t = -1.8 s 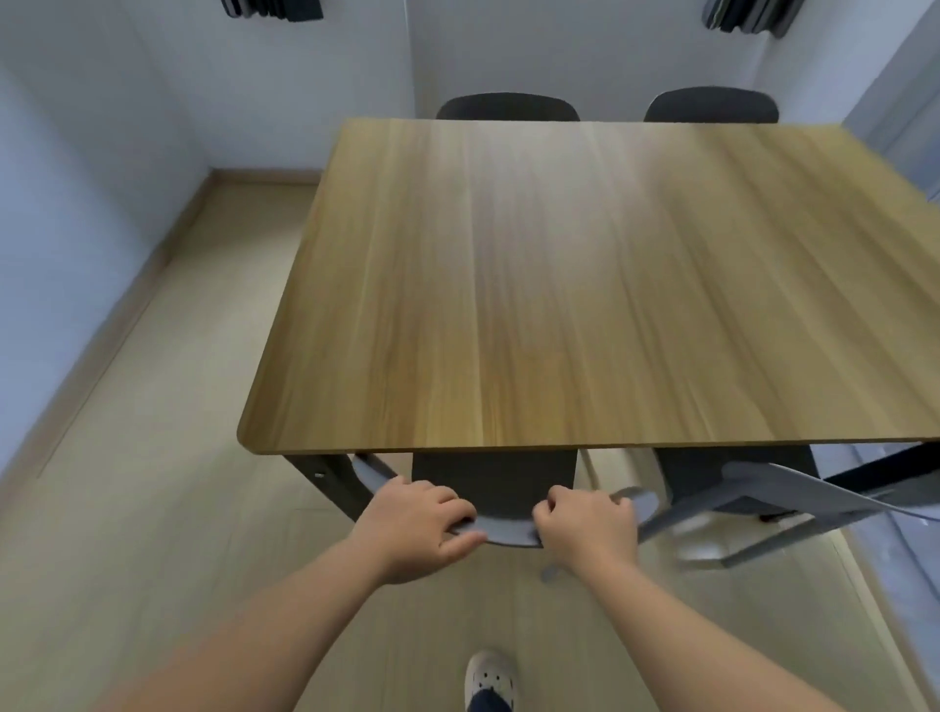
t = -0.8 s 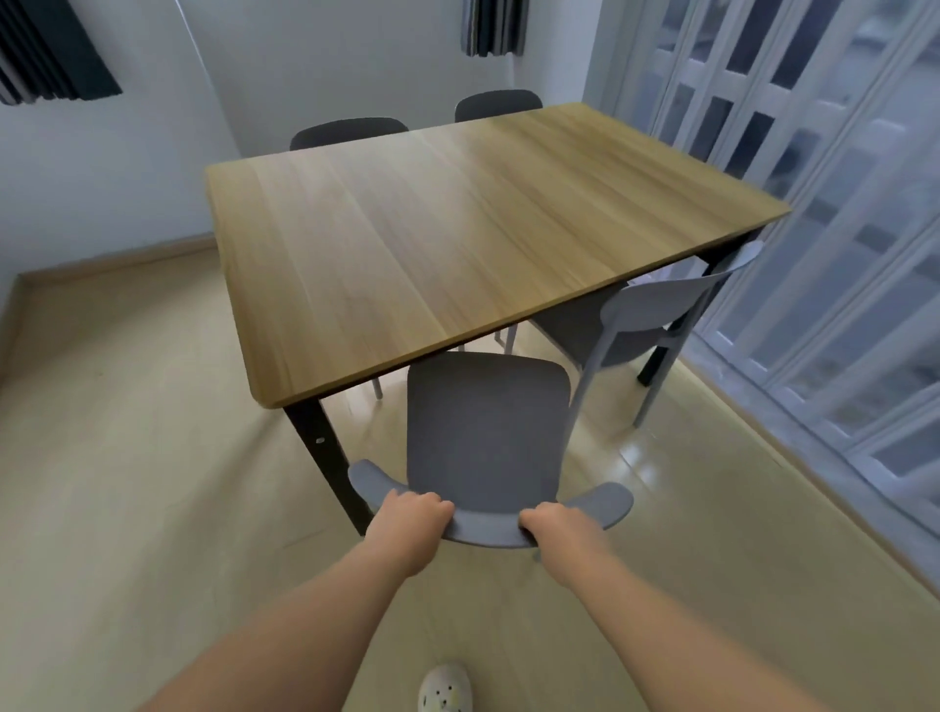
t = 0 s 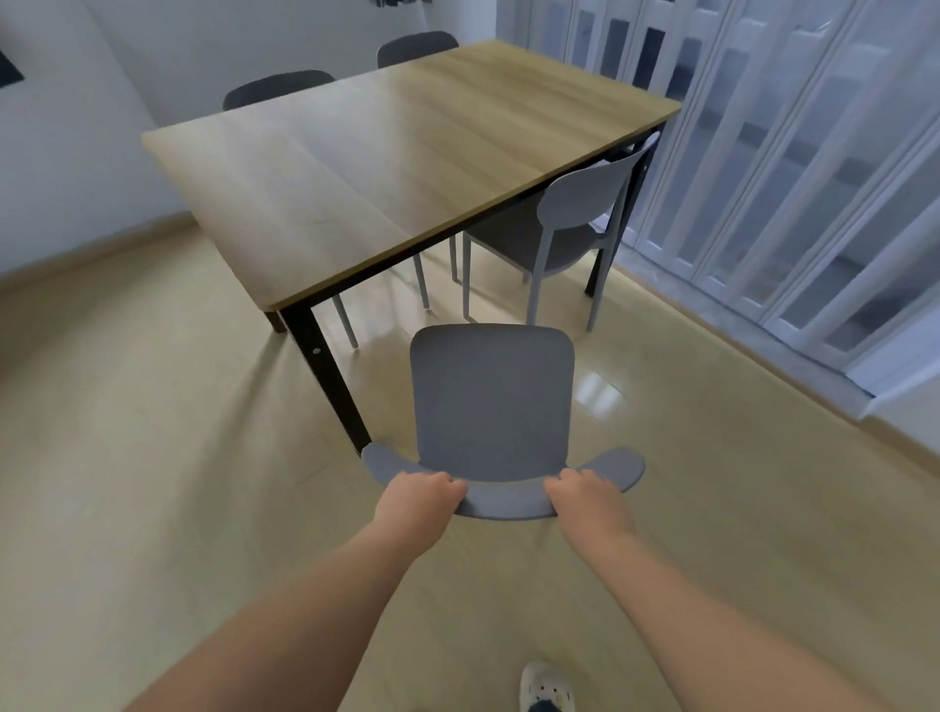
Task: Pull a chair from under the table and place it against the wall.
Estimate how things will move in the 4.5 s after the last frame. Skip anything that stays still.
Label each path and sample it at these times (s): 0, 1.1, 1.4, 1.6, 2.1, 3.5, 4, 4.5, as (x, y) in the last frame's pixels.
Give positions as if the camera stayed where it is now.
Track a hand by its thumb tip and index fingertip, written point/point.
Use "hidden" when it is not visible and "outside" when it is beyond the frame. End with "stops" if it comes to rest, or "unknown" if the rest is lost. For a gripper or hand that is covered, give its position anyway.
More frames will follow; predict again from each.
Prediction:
gray plastic chair: (493, 429) outside outside outside outside outside outside outside
left hand: (431, 490)/(446, 488) outside outside outside outside outside outside outside
right hand: (574, 488)/(553, 485) outside outside outside outside outside outside outside

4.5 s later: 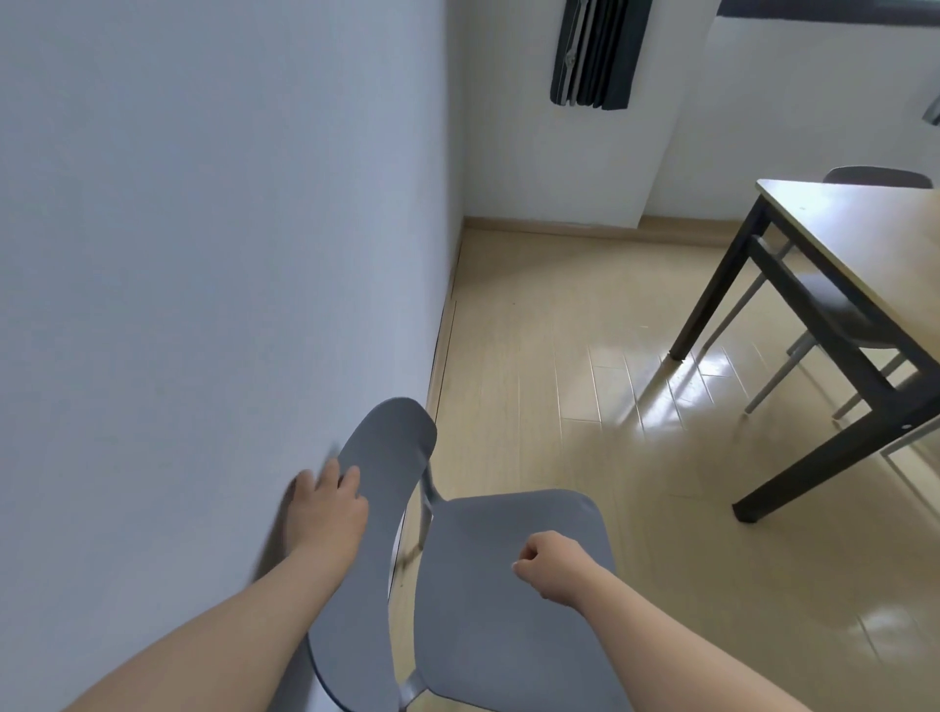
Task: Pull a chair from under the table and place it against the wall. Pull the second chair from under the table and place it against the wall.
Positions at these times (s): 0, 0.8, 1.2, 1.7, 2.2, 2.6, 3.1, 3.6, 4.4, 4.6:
gray plastic chair: (473, 590) (464, 592) (497, 609) stops
left hand: (335, 520)/(359, 486) (341, 533)/(361, 499) (548, 508)/(553, 497) outside outside outside outside outside outside outside
right hand: (518, 558)/(523, 572) (546, 564)/(548, 570) (645, 570)/(643, 589) outside outside outside outside outside outside outside

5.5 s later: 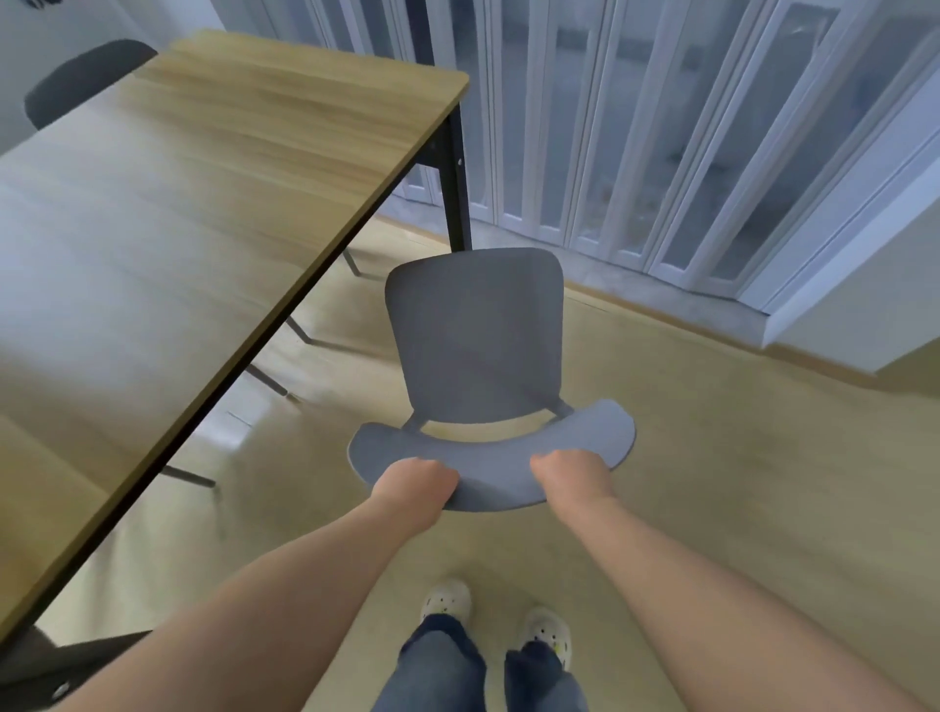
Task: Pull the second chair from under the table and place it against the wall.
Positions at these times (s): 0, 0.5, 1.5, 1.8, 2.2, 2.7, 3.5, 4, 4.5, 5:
gray plastic chair: (482, 364) (471, 407) outside outside outside outside outside outside outside outside
left hand: (422, 484)/(432, 484) (313, 532)/(332, 529) outside outside outside outside outside outside outside outside
right hand: (567, 476)/(559, 480) (447, 576)/(452, 556) outside outside outside outside outside outside outside outside

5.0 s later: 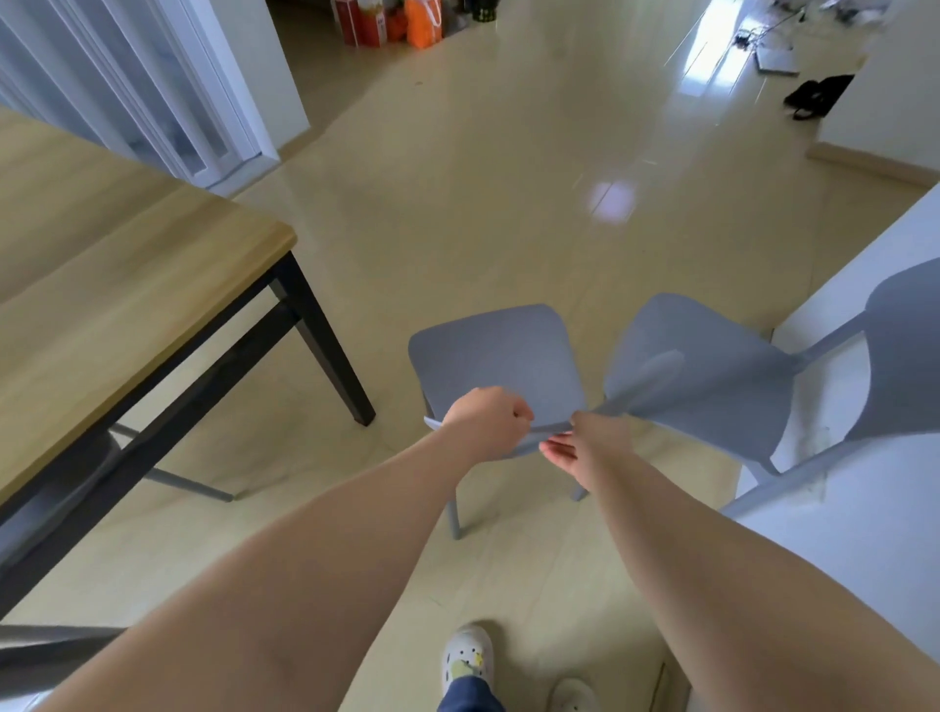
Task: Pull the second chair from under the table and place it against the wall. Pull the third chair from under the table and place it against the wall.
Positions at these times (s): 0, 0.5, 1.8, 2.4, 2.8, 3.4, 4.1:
gray plastic chair: (507, 382) (566, 436) (663, 552) (611, 480) stops
left hand: (514, 409)/(532, 422) (620, 453)/(624, 454) (735, 508)/(732, 503) (112, 705)/(157, 651) outside outside outside
right hand: (567, 424)/(555, 427) (734, 501)/(737, 492) (839, 514)/(828, 507) (260, 629)/(252, 625) outside outside outside

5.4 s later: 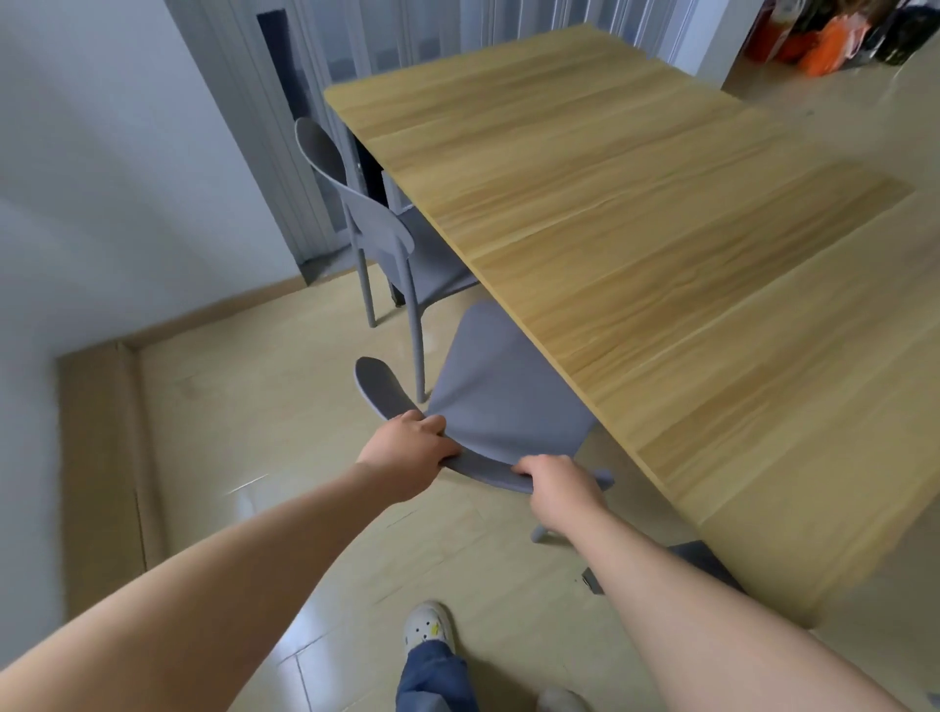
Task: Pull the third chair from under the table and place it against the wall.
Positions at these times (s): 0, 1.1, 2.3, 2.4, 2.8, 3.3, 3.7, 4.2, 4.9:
gray plastic chair with sticker: (496, 404) (553, 700) outside outside outside outside outside outside outside
left hand: (446, 439)/(465, 436) outside outside outside outside outside outside outside outside
right hand: (552, 482)/(514, 470) outside outside outside outside outside outside outside outside

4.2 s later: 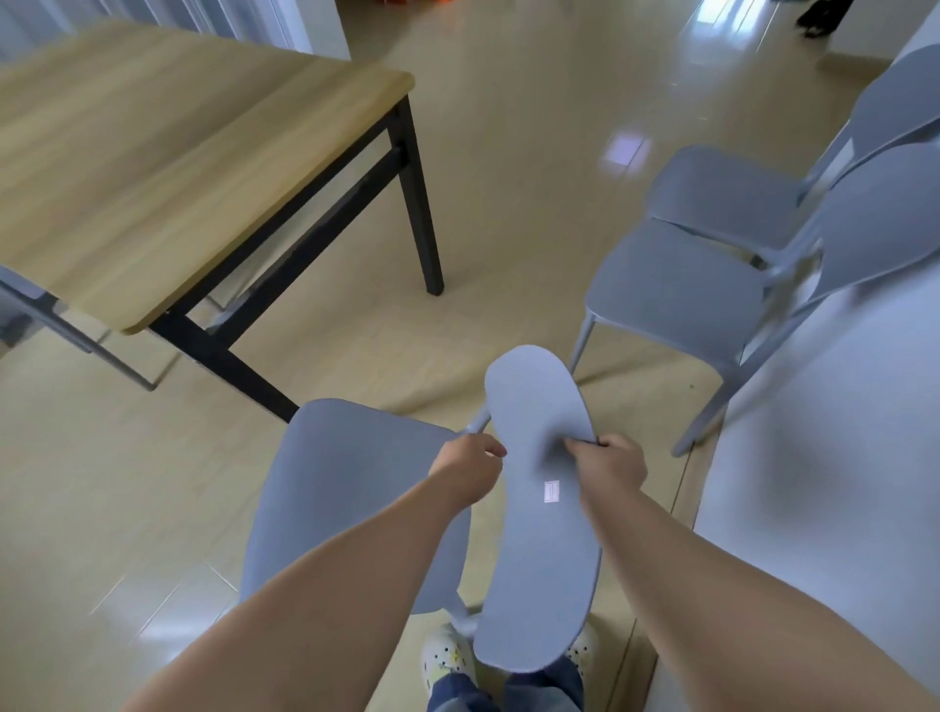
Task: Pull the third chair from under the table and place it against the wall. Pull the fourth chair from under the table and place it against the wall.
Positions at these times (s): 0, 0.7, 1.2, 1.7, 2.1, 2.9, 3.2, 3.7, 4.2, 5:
gray plastic chair with sticker: (404, 499) (581, 477) (626, 462) (630, 462) (658, 489) (663, 498) (666, 495) (672, 488) (672, 488) hidden
left hand: (486, 455)/(505, 452) (656, 412)/(670, 421) (699, 397)/(707, 407) (725, 400)/(730, 412) (737, 425)/(743, 433) (773, 462)/(775, 469) (783, 465)/(787, 474) (735, 454)/(749, 466) (378, 469)/(403, 467) outside
right hand: (569, 441)/(585, 454) (795, 406)/(805, 410) (886, 433)/(868, 429) (853, 482)/(857, 489) outside outside unknown

